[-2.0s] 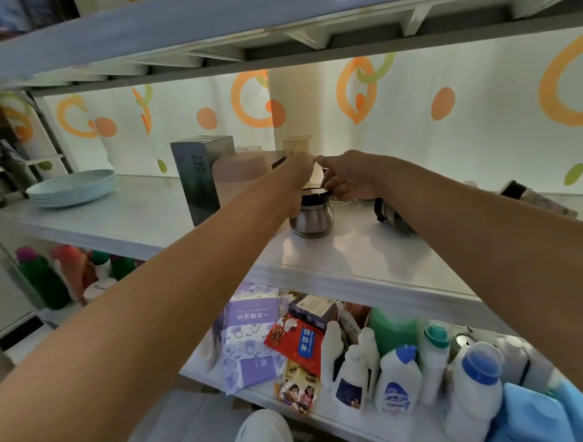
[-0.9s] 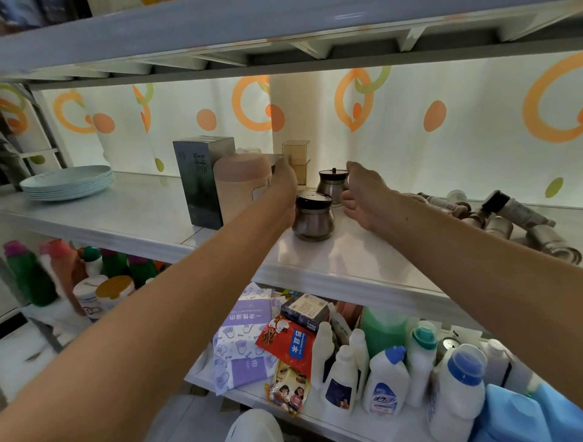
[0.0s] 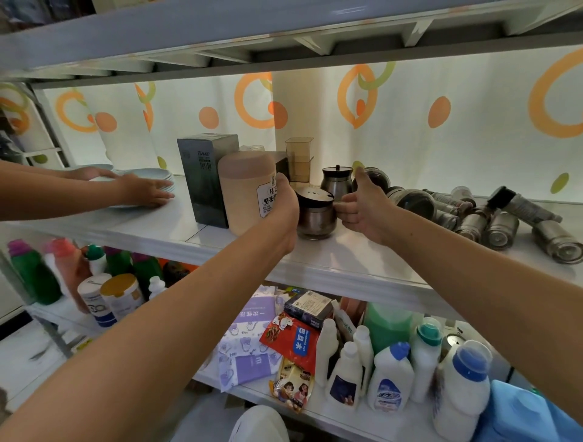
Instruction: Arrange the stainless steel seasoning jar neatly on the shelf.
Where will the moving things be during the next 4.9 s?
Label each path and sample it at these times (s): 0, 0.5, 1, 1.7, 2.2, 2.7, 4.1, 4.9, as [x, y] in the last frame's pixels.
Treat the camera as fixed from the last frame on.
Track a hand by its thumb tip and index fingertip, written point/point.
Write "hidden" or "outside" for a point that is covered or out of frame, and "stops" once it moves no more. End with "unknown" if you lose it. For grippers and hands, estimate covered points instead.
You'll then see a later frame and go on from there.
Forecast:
steel seasoning jar with knob lid: [337, 180] [337, 180] [337, 180] [337, 180] [337, 180] [337, 180] [337, 180] [328, 190]
left hand: [282, 170]/[293, 198] [273, 171]/[292, 203] [276, 187]/[285, 209] [276, 203]/[290, 214] [277, 204]/[284, 210] [273, 198]/[277, 208] [320, 137]/[325, 159] [315, 136]/[311, 165]
right hand: [357, 168]/[340, 201] [351, 181]/[332, 200] [354, 184]/[342, 214] [352, 187]/[341, 217] [351, 188]/[341, 217] [358, 187]/[346, 217] [343, 125]/[343, 149] [330, 136]/[341, 168]

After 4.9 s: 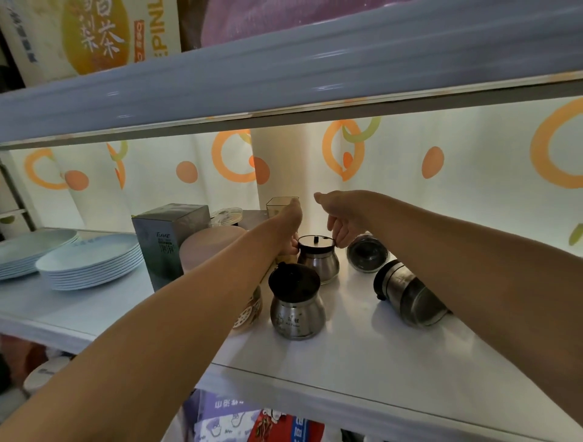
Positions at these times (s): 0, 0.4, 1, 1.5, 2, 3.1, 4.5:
steel seasoning jar with knob lid: [318, 258] [325, 260] [325, 260] [317, 258] [330, 265] stops
left hand: [299, 199]/[297, 229] [304, 195]/[303, 225] [310, 199]/[304, 225] [292, 197]/[292, 229] [291, 198]/[292, 230] [372, 218]/[361, 218] [361, 219]/[364, 221]
right hand: [317, 199]/[331, 230] [330, 192]/[339, 223] [322, 197]/[329, 232] [319, 204]/[330, 236] [322, 204]/[336, 237] [378, 210]/[388, 223] [370, 241]/[371, 221]

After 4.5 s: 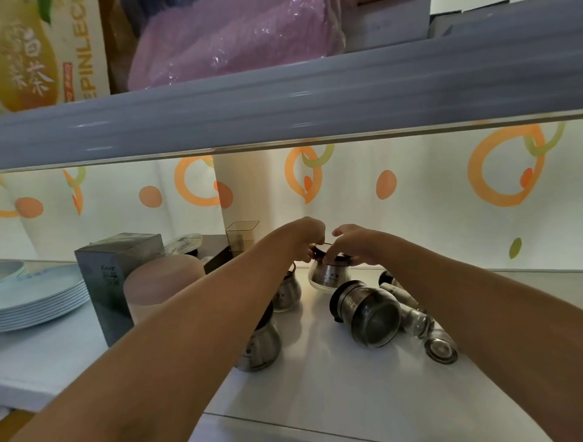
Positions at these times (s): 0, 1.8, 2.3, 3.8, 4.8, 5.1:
steel seasoning jar with knob lid: [365, 314] [365, 314] [369, 311] [347, 319] [338, 322] [328, 310]
left hand: [317, 242]/[320, 244] [337, 238]/[333, 240] [385, 321]/[335, 286] [359, 336]/[314, 276] [301, 317]/[311, 312] [301, 316]/[312, 312]
right hand: [326, 263]/[330, 243] [337, 255]/[352, 247] [345, 280]/[366, 275] [332, 315]/[344, 267] [383, 304]/[360, 326] [383, 305]/[360, 322]

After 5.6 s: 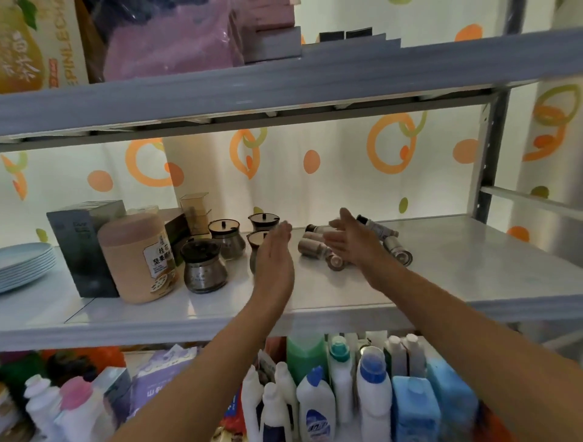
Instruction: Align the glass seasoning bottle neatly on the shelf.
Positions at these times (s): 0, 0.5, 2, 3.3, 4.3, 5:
black-capped labeled spice bottle: [376, 228] [376, 228] [417, 224] [416, 226] [418, 215] [418, 215]
left hand: [283, 225]/[301, 232] [361, 211]/[358, 206] [417, 207]/[416, 204] [425, 206]/[409, 209] [393, 218]/[386, 220] [402, 238]/[396, 237]
right hand: [339, 212]/[325, 230] [375, 209]/[380, 204] [423, 235]/[418, 226] [410, 238]/[414, 224] [424, 234]/[431, 236] [392, 247]/[403, 253]

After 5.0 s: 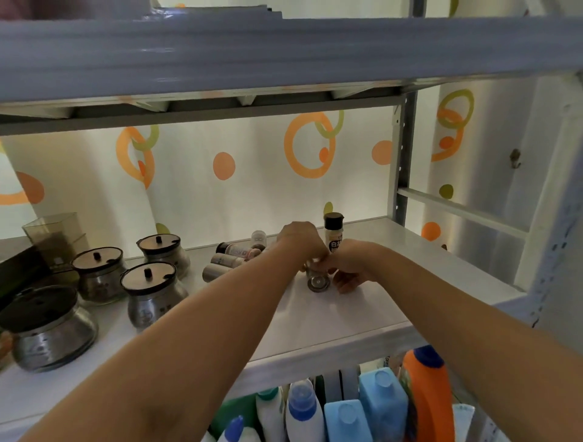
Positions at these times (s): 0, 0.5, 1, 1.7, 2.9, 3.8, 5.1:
steel-sleeved glass seasoning bottle: [317, 276] [316, 271] [322, 254] [333, 264] [315, 269] stops
steel-sleeved glass seasoning bottle: [279, 275] [279, 275] [279, 275] [279, 275] [279, 275] [284, 266] [298, 267]
left hand: [321, 256]/[315, 255] [324, 250]/[314, 249] [323, 239]/[322, 229] [332, 282]/[337, 266] [261, 242]/[256, 240] [297, 250]/[277, 249] [297, 267]/[295, 257]
right hand: [310, 269]/[324, 271] [308, 268]/[322, 272] [320, 268]/[320, 252] [327, 279]/[334, 257] [282, 238]/[288, 244] [283, 250]/[289, 254] [287, 251]/[305, 248]

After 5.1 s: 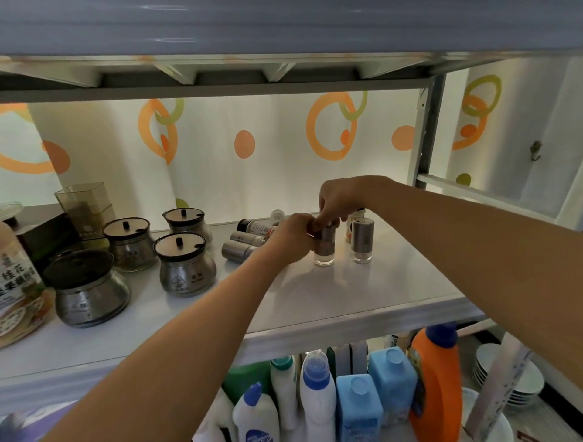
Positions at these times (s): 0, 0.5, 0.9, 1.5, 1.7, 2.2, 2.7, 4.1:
steel-sleeved glass seasoning bottle: [324, 243] [327, 241] [333, 242] stops
steel-sleeved glass seasoning bottle: [276, 258] [276, 258] [276, 258] [276, 258] [276, 258] [274, 258] [279, 261] [307, 250]
left hand: [321, 244]/[319, 234] [320, 263]/[324, 242] [316, 275]/[324, 243] [305, 267]/[315, 236] [266, 223]/[272, 215] [280, 249]/[263, 240] [281, 255]/[265, 254] [310, 261]/[304, 247]
right hand: [313, 228]/[330, 226] [323, 227]/[314, 211] [332, 229]/[316, 209] [314, 216]/[307, 190] [291, 217]/[294, 224] [274, 241]/[286, 243] [275, 249]/[282, 250] [292, 238]/[302, 231]

